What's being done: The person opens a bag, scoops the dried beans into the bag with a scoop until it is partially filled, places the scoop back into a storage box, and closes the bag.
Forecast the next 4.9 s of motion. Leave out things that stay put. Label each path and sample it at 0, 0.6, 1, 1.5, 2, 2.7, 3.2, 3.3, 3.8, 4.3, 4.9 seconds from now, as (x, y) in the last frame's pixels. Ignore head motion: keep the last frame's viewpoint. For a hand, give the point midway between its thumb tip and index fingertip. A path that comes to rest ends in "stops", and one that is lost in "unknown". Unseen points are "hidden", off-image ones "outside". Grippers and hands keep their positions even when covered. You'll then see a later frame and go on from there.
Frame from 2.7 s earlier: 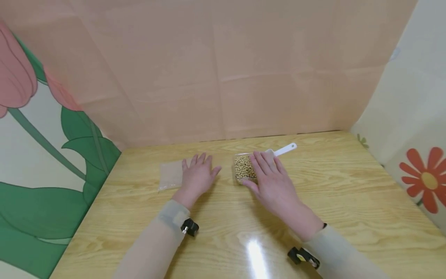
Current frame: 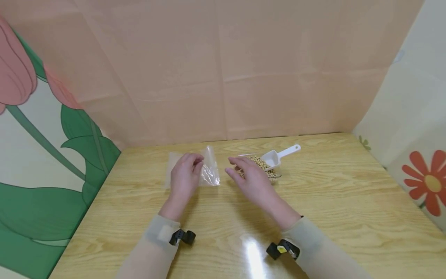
clear plastic zip bag: (199, 169) (210, 169) (215, 171) (215, 171) (215, 172) (215, 172) (213, 169) (213, 169) (213, 170) stops
left hand: (210, 161) (219, 162) (221, 164) (220, 168) (227, 169) (230, 172) (231, 173) (231, 173) (231, 174) (231, 172) (229, 175)
right hand: (235, 164) (233, 170) (234, 175) (234, 176) (230, 180) (229, 185) (231, 178) stops

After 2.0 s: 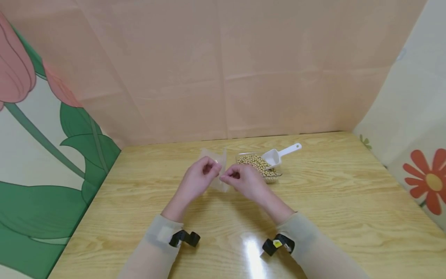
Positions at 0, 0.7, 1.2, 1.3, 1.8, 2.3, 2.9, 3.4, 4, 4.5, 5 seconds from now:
left hand: (227, 168) (231, 171) (231, 172) (232, 172) (232, 172) (232, 171) (229, 174) (228, 176) (217, 172) (212, 172) (216, 171)
right hand: (231, 179) (230, 184) (232, 176) (233, 174) (232, 174) (232, 175) (231, 175) (234, 178) (243, 174) stops

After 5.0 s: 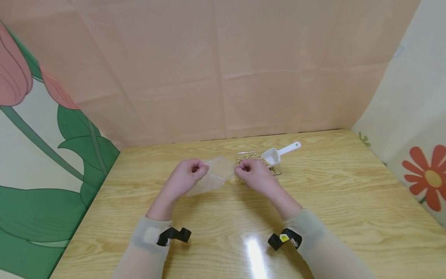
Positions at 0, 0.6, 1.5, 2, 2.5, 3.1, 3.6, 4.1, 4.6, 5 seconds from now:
left hand: (215, 171) (218, 168) (230, 173) (231, 174) (228, 170) stops
right hand: (245, 173) (242, 173) (240, 174) (241, 174) (243, 172) (251, 164) (281, 158) (301, 146) (296, 147) (293, 152)

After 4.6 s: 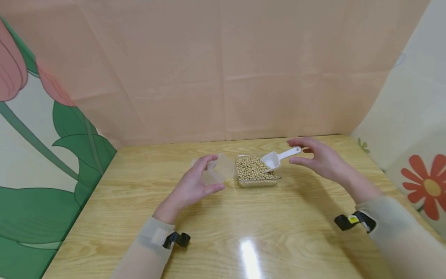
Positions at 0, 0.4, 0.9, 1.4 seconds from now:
right hand: (297, 152) (294, 156) (291, 158) (296, 156)

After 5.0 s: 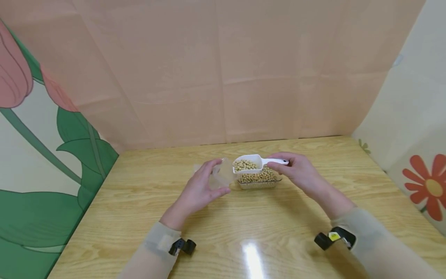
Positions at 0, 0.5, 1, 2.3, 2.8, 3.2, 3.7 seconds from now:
white plastic scoop: (259, 163) (249, 164) (244, 164) (265, 157) (281, 157) (283, 158) (285, 159)
right hand: (275, 163) (263, 164) (259, 165) (280, 157) (296, 157) stops

